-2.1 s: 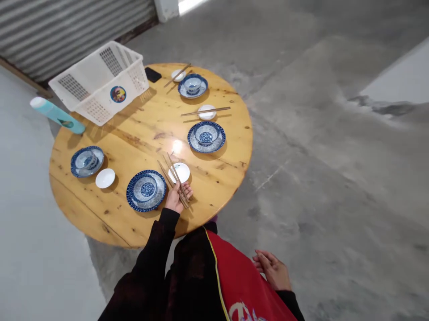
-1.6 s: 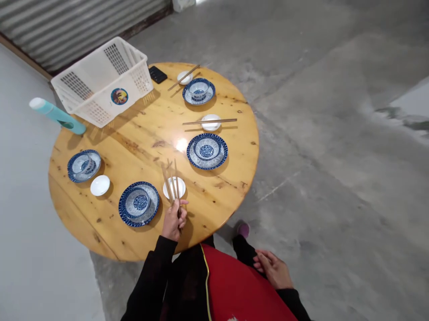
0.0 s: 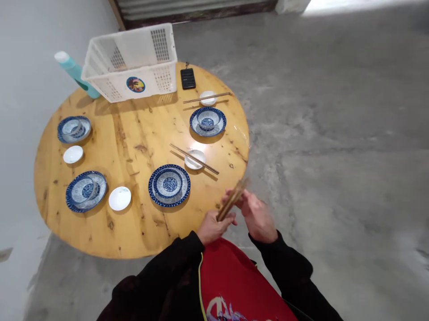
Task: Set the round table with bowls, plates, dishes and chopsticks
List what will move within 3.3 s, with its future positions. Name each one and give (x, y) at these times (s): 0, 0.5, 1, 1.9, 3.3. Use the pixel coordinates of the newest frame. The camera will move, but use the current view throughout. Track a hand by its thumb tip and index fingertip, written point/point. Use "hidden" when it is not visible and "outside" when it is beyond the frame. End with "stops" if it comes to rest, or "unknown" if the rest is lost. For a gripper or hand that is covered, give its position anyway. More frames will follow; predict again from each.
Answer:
bunch of wooden chopsticks: (230, 202) (187, 187) (212, 165) (273, 133) (234, 86)
pair of wooden chopsticks: (195, 159) (193, 159) (220, 160) (276, 128) hidden
left hand: (237, 215)/(234, 227) (199, 183)/(206, 194) (224, 158)/(227, 163) (303, 124)/(297, 140) (237, 73)/(241, 86)
right hand: (245, 193)/(229, 194) (209, 173)/(215, 171) (237, 181)/(238, 188) (282, 160)/(270, 161) (235, 86)/(231, 88)

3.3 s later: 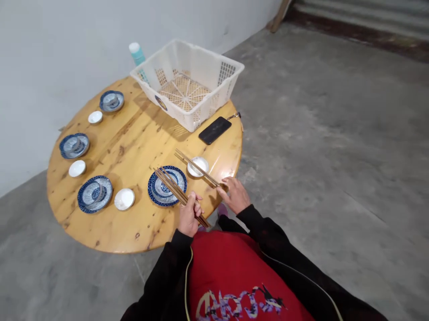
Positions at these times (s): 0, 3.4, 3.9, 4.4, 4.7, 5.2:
bunch of wooden chopsticks: (180, 195) (192, 195) (200, 171) (191, 170) (188, 172) (208, 175)
right hand: (217, 188)/(219, 183) (177, 198)/(174, 199) (181, 154)/(186, 166) (179, 168)/(184, 172) (184, 182)/(186, 185) (203, 174)/(203, 180)

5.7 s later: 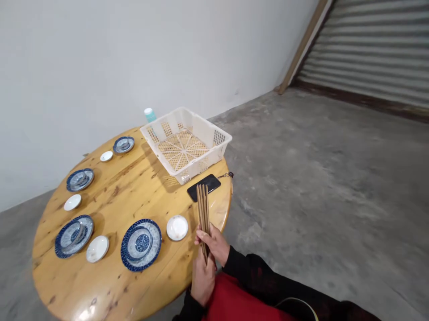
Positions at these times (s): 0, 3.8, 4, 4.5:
bunch of wooden chopsticks: (204, 221) (205, 153) stops
left hand: (212, 252)/(213, 243) (182, 250)/(190, 254) (188, 259)/(197, 263) (185, 306)/(197, 308)

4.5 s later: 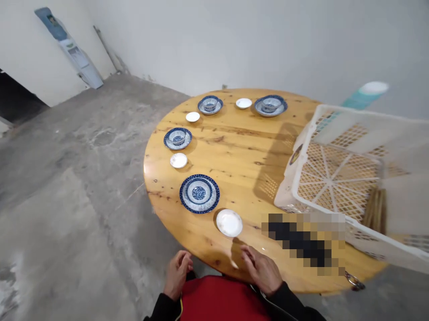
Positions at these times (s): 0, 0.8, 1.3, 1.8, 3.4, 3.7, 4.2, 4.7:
left hand: (190, 252)/(192, 260) (133, 238)/(139, 241) (107, 206)/(113, 210) (107, 172)/(112, 176) (143, 105)/(145, 109) (148, 94)/(150, 98) (166, 94)/(168, 98) (193, 79)/(194, 85)
right hand: (243, 255)/(238, 253) (165, 231)/(167, 236) (141, 187)/(141, 191) (152, 173)/(152, 180) (154, 110)/(153, 111) (157, 102)/(157, 103) (170, 97)/(171, 98) (199, 87)/(199, 89)

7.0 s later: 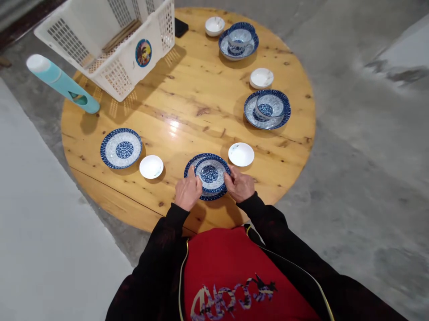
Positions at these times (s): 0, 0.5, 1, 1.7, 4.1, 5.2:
blue patterned bowl: (210, 174) (207, 175) (205, 177) (239, 216) (266, 107) (266, 112)
blue patterned bowl: hidden hidden (205, 184) (239, 222) hidden hidden
blue patterned bowl: (269, 106) (269, 106) (269, 106) (269, 106) hidden (272, 114)
right hand: (225, 173)/(226, 166) (220, 172)/(224, 166) (218, 176)/(215, 176) (259, 219)/(251, 214) (283, 88)/(272, 84) (283, 93)/(270, 96)

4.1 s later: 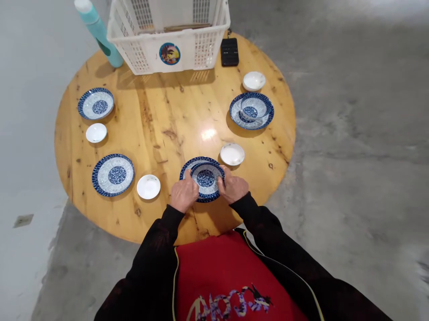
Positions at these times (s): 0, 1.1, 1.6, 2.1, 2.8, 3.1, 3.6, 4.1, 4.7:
blue patterned bowl: (206, 178) (201, 182) (207, 224) (282, 243) (319, 202) (312, 164) (289, 117) (260, 100) (257, 103)
blue patterned bowl: hidden (200, 187) (205, 229) hidden hidden hidden hidden hidden hidden
left hand: (191, 183)/(188, 172) (192, 177)/(195, 171) (197, 218)/(204, 205) (271, 238)/(274, 224) (308, 198)/(302, 186) (299, 161)/(291, 153) (276, 122)/(267, 116) (258, 101)/(247, 103) (255, 106)/(242, 108)
right hand: (218, 178)/(223, 168) (212, 181)/(209, 174) (219, 225)/(216, 216) (299, 247)/(285, 235) (334, 199)/(317, 195) (326, 158)/(311, 157) (305, 107)/(293, 112) (267, 91)/(259, 93) (262, 96)/(251, 94)

